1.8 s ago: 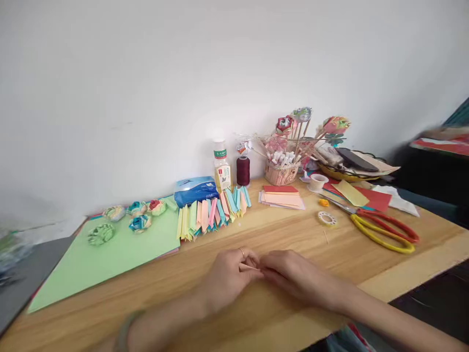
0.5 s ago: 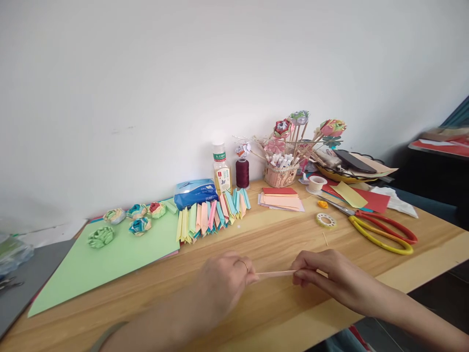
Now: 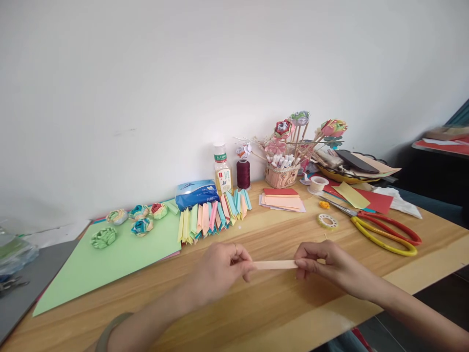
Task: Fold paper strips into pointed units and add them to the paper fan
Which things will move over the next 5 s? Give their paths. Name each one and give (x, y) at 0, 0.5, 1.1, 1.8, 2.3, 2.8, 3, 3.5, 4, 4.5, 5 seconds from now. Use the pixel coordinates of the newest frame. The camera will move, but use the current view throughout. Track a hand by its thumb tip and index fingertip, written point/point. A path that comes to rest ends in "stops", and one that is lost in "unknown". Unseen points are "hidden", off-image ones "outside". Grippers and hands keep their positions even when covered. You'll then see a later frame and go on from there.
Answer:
folded peach paper unit: (274, 265) (257, 213) (223, 210) stops
peach paper strip: (283, 202) (283, 202) (277, 200) (263, 237) (275, 300) (284, 300) (283, 301) (282, 299) (285, 299) (278, 283) (277, 286)
left hand: (250, 262)/(250, 275) (215, 230)/(222, 214) (216, 216)/(218, 203) (259, 269)/(255, 240) (271, 315)/(259, 320) (262, 304)/(265, 312) (259, 299)/(260, 298) (256, 293)/(258, 297) (266, 303)/(275, 301) (271, 300)/(279, 286) (274, 319)/(275, 294)
right hand: (292, 262)/(299, 276) (267, 213)/(273, 226) (272, 204)/(272, 195) (283, 241)/(272, 236) (291, 307)/(283, 311) (304, 295)/(294, 285) (304, 293)/(294, 277) (307, 291)/(298, 279) (305, 290)/(301, 282) (288, 339)/(273, 288) (291, 347)/(273, 290)

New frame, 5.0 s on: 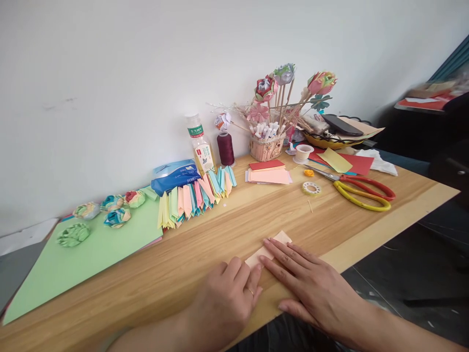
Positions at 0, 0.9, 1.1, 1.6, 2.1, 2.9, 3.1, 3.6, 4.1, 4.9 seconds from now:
peach paper strip: (262, 255) (264, 253) (265, 255) (263, 260) (193, 330) (244, 226) (245, 234) (242, 236) (248, 227) (248, 225)
left hand: (260, 285)/(261, 263) (260, 287)/(258, 277) (260, 286)/(261, 271) (246, 281)/(233, 294) (230, 232)/(229, 254) (237, 235)/(244, 219) (241, 233)/(248, 220) (238, 232)/(240, 241) (240, 241)/(243, 243) (240, 252)/(240, 255)
right hand: (276, 306)/(259, 260) (288, 348)/(260, 261) (293, 294)/(278, 242) (301, 266)/(287, 233) outside/(209, 341) (256, 241)/(247, 234) (256, 241)/(241, 228) (267, 246)/(244, 246) (257, 239)/(258, 247) (254, 235)/(255, 245)

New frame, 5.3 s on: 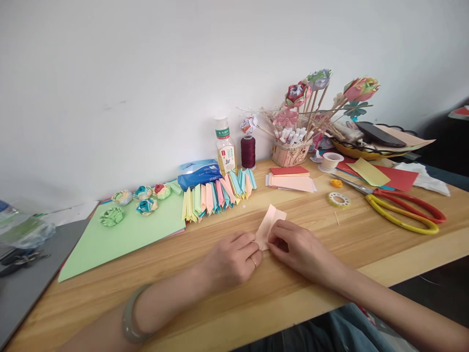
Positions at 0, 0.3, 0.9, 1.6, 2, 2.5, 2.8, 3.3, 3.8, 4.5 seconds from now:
peach paper strip: (268, 228) (269, 227) (272, 232) (285, 256) (282, 258) (281, 260) (280, 260) (281, 260) (281, 258) (267, 223)
left hand: (261, 253)/(261, 254) (263, 254)/(264, 252) (259, 245)/(256, 246) (254, 244)/(263, 240) (252, 240)/(263, 237) (258, 241)/(263, 237) (256, 241)/(263, 237) (256, 239)/(263, 236) (249, 238)/(262, 240) (257, 246)/(265, 243)
right hand: (276, 240)/(276, 249) (274, 240)/(276, 249) (284, 250)/(268, 250) (272, 227)/(274, 231) (272, 232)/(267, 236) (273, 238)/(267, 240) (273, 239)/(269, 243) (273, 238)/(266, 238) (305, 254)/(293, 257) (278, 236)/(274, 240)

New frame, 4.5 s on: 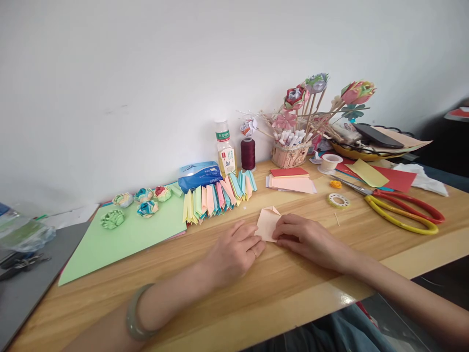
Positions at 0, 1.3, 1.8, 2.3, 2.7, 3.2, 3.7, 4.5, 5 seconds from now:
peach paper strip: (268, 225) (266, 224) (266, 223) (269, 227) (275, 242) (274, 245) stops
left hand: (258, 248)/(266, 244) (267, 246)/(265, 246) (264, 249)/(266, 245) (254, 236)/(257, 230) (248, 237)/(261, 235) (247, 233)/(262, 231) (251, 232)/(263, 232) (248, 231)/(261, 234) (259, 242)/(257, 245)
right hand: (279, 238)/(275, 242) (273, 231)/(277, 238) (278, 225)/(274, 229) (269, 270)/(263, 241) (271, 222)/(268, 222) (273, 227)/(269, 230) (272, 232)/(269, 236) (285, 233)/(284, 239) (296, 247)/(289, 246)

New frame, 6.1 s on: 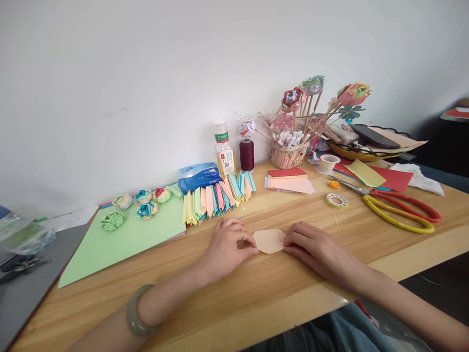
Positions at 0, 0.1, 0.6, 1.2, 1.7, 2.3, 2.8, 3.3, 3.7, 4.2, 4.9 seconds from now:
peach paper strip: (269, 241) (269, 240) (268, 239) (267, 239) (267, 239) (267, 238) (267, 238) (267, 238) (269, 238) (269, 239) (266, 250)
left hand: (258, 250)/(256, 249) (258, 249)/(256, 248) (259, 243)/(255, 246) (260, 247)/(254, 249) (255, 242)/(253, 248) (256, 243)/(252, 250) (257, 244)/(254, 248) (252, 242)/(252, 248) (253, 242)/(270, 245) (257, 250)/(258, 254) (253, 247)/(259, 232)
right hand: (287, 244)/(287, 252) (287, 242)/(287, 250) (287, 241)/(287, 247) (286, 239)/(287, 247) (285, 238)/(288, 247) (286, 239)/(289, 247) (286, 238)/(289, 247) (287, 240)/(290, 245) (287, 250)/(276, 252) (296, 254)/(280, 252) (288, 302)/(264, 287)

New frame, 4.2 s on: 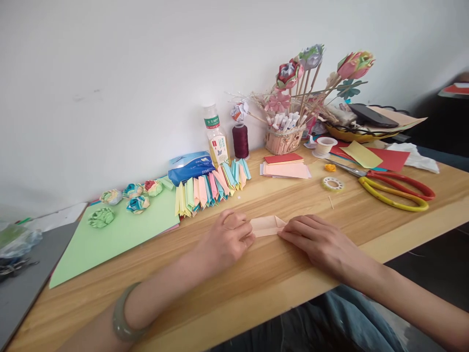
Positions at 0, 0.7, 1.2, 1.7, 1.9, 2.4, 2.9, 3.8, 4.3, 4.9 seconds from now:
peach paper strip: (265, 226) (262, 237) (264, 229) (265, 227) (266, 217) (264, 207) (266, 203) stops
left hand: (253, 238)/(254, 241) (249, 235)/(255, 220) (256, 234)/(259, 234) (255, 233)/(251, 236) (254, 224)/(253, 226) (255, 213)/(256, 215) (255, 204)/(258, 211) (251, 202)/(254, 209) (257, 202)/(264, 201) (250, 214)/(261, 211)
right hand: (292, 239)/(276, 239) (285, 287)/(260, 274) (280, 230)/(270, 228) unknown

